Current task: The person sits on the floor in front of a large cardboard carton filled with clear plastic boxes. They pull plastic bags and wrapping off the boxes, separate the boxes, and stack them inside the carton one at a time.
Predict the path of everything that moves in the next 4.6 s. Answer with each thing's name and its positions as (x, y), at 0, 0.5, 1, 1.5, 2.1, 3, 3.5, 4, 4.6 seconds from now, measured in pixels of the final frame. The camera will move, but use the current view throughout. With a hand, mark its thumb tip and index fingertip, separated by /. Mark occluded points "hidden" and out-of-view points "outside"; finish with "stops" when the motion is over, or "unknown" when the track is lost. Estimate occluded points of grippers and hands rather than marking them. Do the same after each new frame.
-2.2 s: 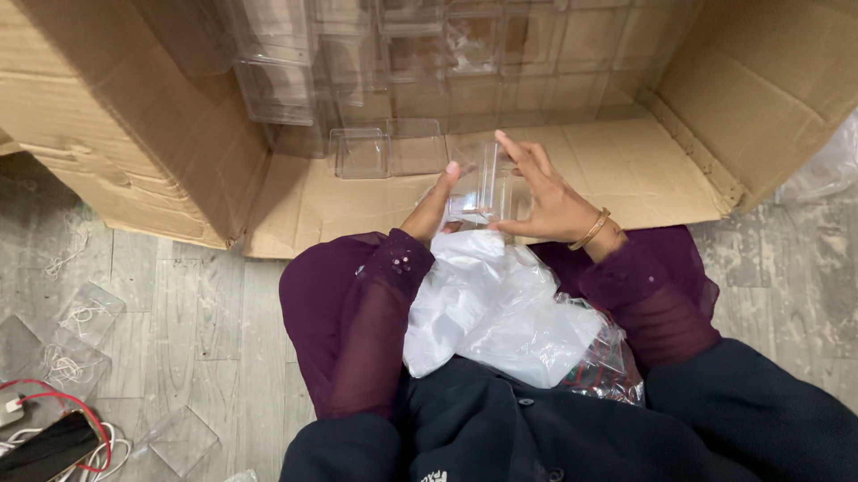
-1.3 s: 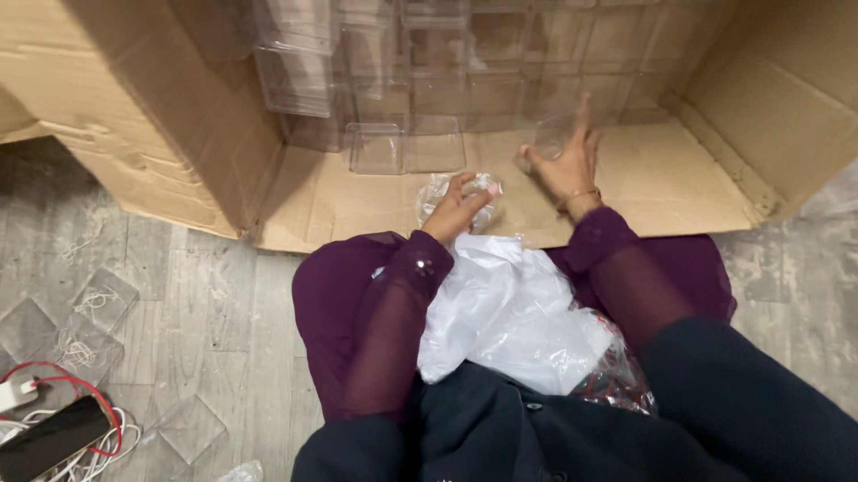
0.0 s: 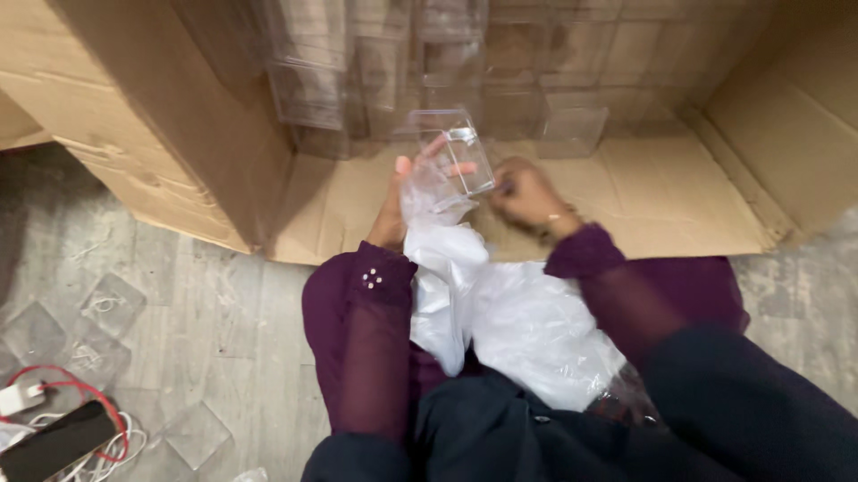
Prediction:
clear plastic box: (450, 151) (455, 158) (465, 162) (503, 185) (508, 195) (582, 150) (585, 147) stops
clear plastic box lid: hidden (511, 165) (555, 161) (530, 188) (534, 197) hidden hidden hidden hidden
bunch of white plastic bags: (442, 281) (444, 286) (444, 279) (461, 298) (465, 301) (435, 234) (433, 236) (442, 241) (443, 230)
left hand: (398, 156)/(447, 137) (408, 163)/(433, 131) (412, 150)/(466, 140) (467, 170)/(501, 169) (476, 181)/(502, 174) (399, 142)/(384, 128) (400, 151)/(380, 132) (428, 158)/(419, 145) (418, 128)/(414, 121)
right hand: (492, 197)/(491, 182) (519, 183)/(523, 176) (582, 168)/(587, 140) (519, 230)/(532, 156) (518, 249)/(525, 145) (549, 140)/(603, 82) (468, 31)/outside (528, 142)/(529, 96) (497, 56)/(487, 40)

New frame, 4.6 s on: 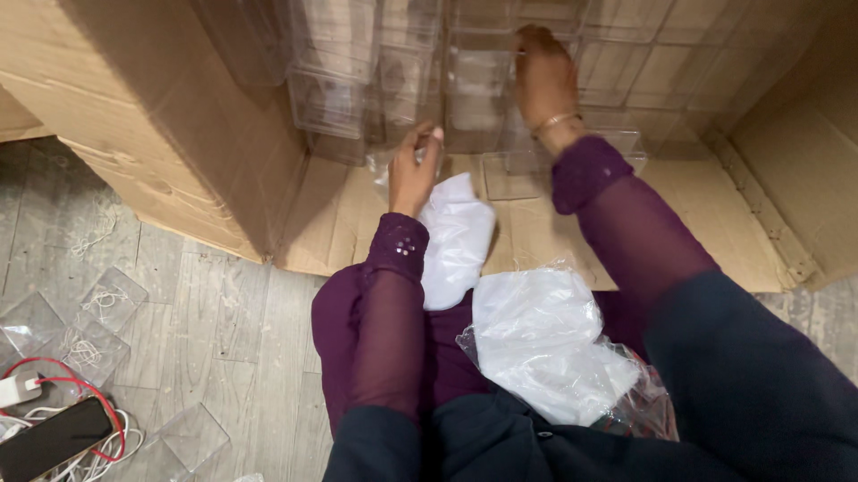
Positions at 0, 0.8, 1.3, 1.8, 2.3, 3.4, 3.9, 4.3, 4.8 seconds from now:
clear plastic box: (409, 110) (435, 161) (486, 187) (501, 197) (499, 203) (531, 176) stops
clear plastic box lid: (511, 177) (527, 185) (517, 194) (523, 197) (521, 204) hidden hidden hidden hidden
clear plastic box: hidden hidden hidden hidden hidden (331, 98) (347, 106) (378, 114) (443, 177)
bunch of white plastic bags: (454, 241) (440, 268) (459, 299) (462, 300) (465, 302) (429, 192) (433, 163) (426, 191) (427, 231)
left hand: (433, 134)/(429, 125) (386, 141)/(430, 131) (458, 165)/(490, 170) (478, 171)/(505, 182) (481, 177)/(497, 182) (346, 114)/(335, 108) (356, 131)/(350, 123) (362, 123)/(358, 126) (430, 191)/(405, 141)
right hand: (518, 64)/(510, 47) (543, 170)/(551, 139) (503, 225)/(514, 159) (510, 253)/(526, 143) (505, 256)/(516, 155) (488, 24)/outside unknown

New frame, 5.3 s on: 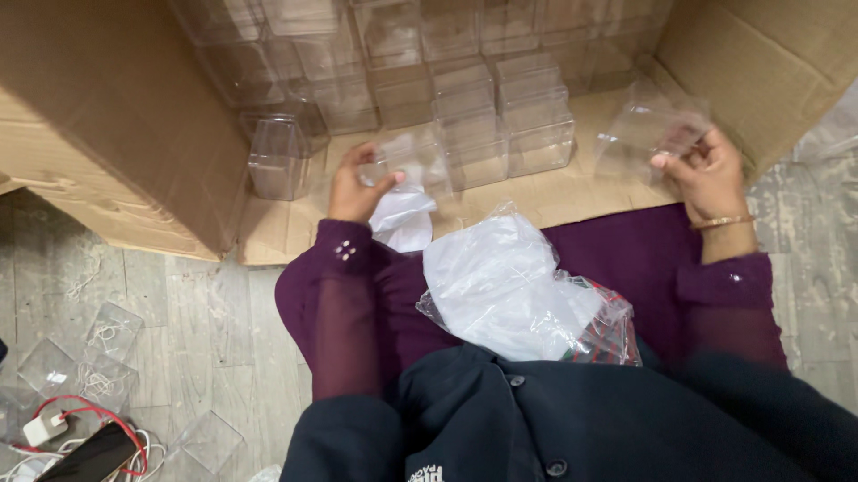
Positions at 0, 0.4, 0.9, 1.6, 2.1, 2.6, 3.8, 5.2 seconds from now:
clear plastic box: (408, 161) (475, 185) (421, 159) (403, 114) stops
clear plastic box: (654, 137) (595, 166) (568, 169) (544, 149) (445, 178) (447, 187) (455, 188) (425, 151)
clear plastic box: hidden (587, 105) (587, 105) (587, 105) (587, 105) (587, 105) (587, 105) (604, 98)
bunch of white plastic bags: (402, 217) (447, 226) (415, 218) (310, 216) (433, 242) (436, 244) (439, 249) (361, 217)
left hand: (402, 176)/(374, 145) (459, 198)/(442, 158) (404, 182)/(386, 144) (313, 199)/(308, 183) (415, 154)/(431, 132) (428, 159)/(443, 142) (423, 154)/(455, 162) (406, 162)/(389, 140)
right hand: (656, 162)/(676, 121) (607, 184)/(620, 140) (590, 183)/(592, 139) (568, 163)/(577, 113) (473, 182)/(478, 133) (464, 204)/(488, 139) (466, 237)/(457, 140) (594, 88)/(621, 67)

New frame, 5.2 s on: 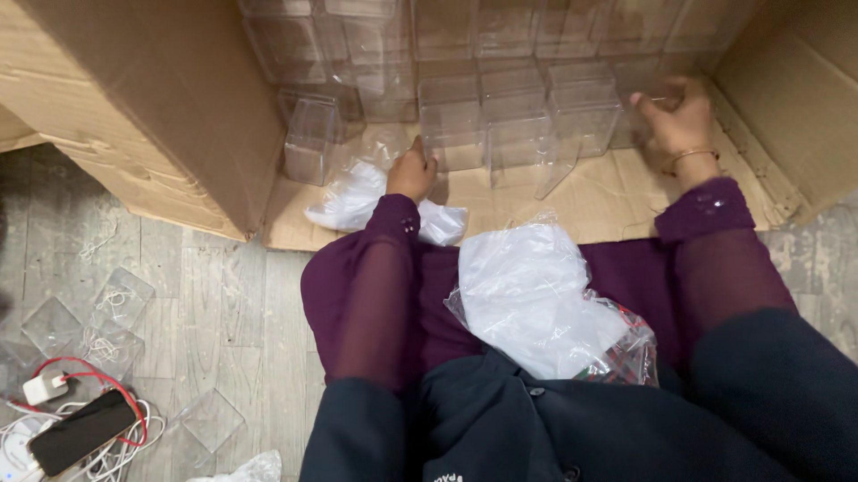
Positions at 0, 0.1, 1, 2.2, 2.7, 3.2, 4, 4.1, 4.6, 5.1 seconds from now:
clear plastic box: (649, 112) (680, 110) (575, 141) (488, 162) (494, 167) (495, 171) (527, 162) (525, 163) (529, 155) (529, 155)
clear plastic box: (311, 141) (311, 141) (311, 141) (311, 141) (311, 141) (311, 141) (314, 129) (314, 126) (481, 203) (593, 147)
bunch of white plastic bags: (382, 208) (385, 203) (378, 213) (470, 235) (475, 244) (476, 246) (320, 216) (319, 216) (333, 269) (382, 463)
left hand: (434, 157)/(419, 132) (438, 158)/(425, 131) (423, 156)/(417, 133) (442, 136)/(478, 122) (466, 148)/(490, 132) (471, 155)/(490, 136) (322, 155)/(257, 121) (329, 144)/(273, 117) (459, 227)/(466, 173) (388, 402)/(442, 338)
right hand: (637, 100)/(668, 82) (664, 92)/(699, 70) (558, 140)/(556, 119) (500, 202)/(508, 136) (503, 216)/(516, 104) (496, 223)/(508, 114) (524, 167)/(573, 120) (533, 164)/(574, 120) (482, 229)/(477, 170) (606, 154)/(614, 115)

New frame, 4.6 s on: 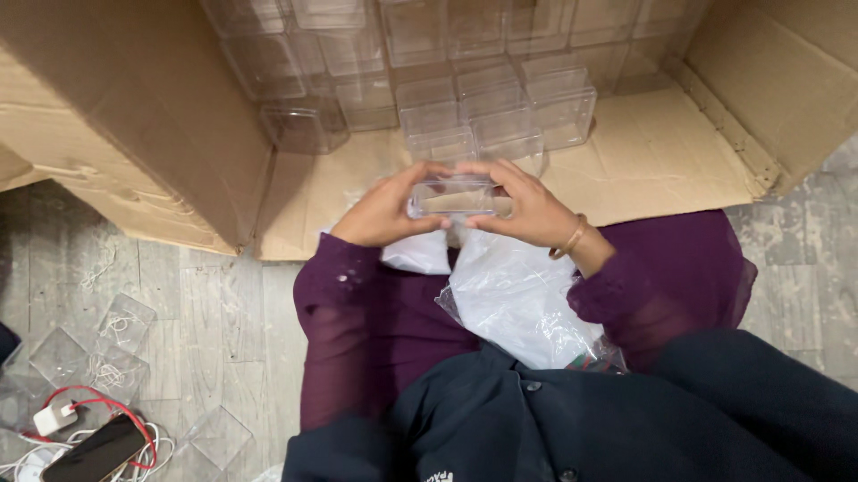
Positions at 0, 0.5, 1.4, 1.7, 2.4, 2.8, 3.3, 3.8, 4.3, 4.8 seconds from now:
clear plastic box: (459, 198) (571, 137) (568, 126) stops
bunch of white plastic bags: (325, 277) (368, 454) (491, 269) (497, 269) (499, 281) (509, 265) (534, 290) (533, 301) (516, 285) (525, 286)
thin translucent plastic bag: hidden hidden hidden hidden (521, 207) (568, 161) (601, 202) (611, 248) (760, 234) hidden
left hand: (446, 226)/(448, 172) (372, 395)/(422, 329) (494, 187)/(493, 162) (500, 180)/(490, 180) (502, 176)/(507, 198) (523, 154)/(512, 153) (549, 183)/(561, 177) (574, 171)/(570, 169) (542, 180)/(542, 174) (549, 169)/(561, 188)
right hand: (469, 226)/(459, 169) (588, 143)/(591, 104) (517, 197)/(520, 190) (529, 185)/(530, 181) (539, 183)/(527, 190) (610, 126)/(605, 122) (654, 171)/(644, 160) (652, 206)/(599, 207) outside/(828, 237) (715, 201)/(719, 189)

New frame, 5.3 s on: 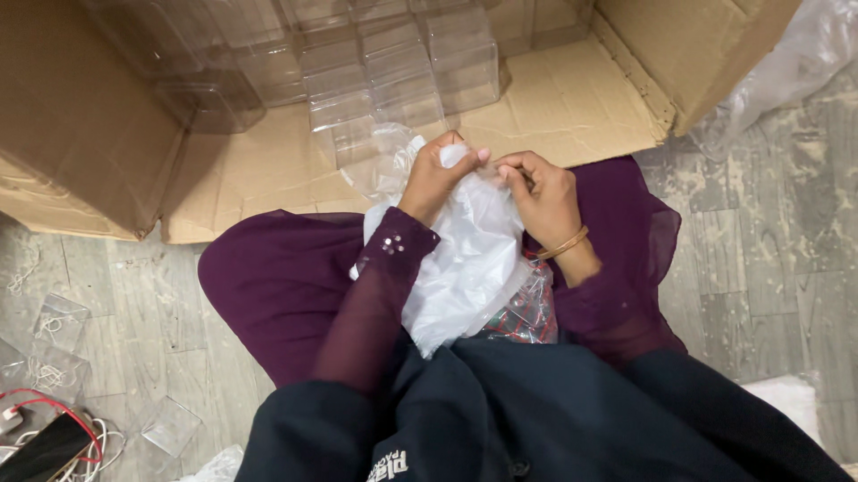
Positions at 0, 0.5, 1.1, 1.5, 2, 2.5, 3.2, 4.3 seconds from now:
bunch of white plastic bags: (459, 257) (422, 244) (466, 259) (473, 285) (476, 264) (477, 258) (467, 265) (482, 280)
thin translucent plastic bag: hidden (460, 152) (522, 188) (579, 241) (804, 146) hidden hidden hidden
thin translucent plastic bag: hidden hidden hidden hidden hidden hidden (490, 180) (566, 222)
left hand: (483, 152)/(474, 158) (407, 138)/(397, 150) (476, 155)/(485, 151) (526, 160)/(525, 160) (499, 158)/(504, 157) (486, 135)/(499, 152) (464, 141)/(470, 158) (513, 168)/(519, 163)
right hand: (508, 172)/(506, 167) (509, 115)/(499, 121) (565, 151)/(560, 143) (572, 202)/(546, 202) outside (529, 187)/(535, 169) (525, 161)/(520, 171) (597, 175)/(594, 170)

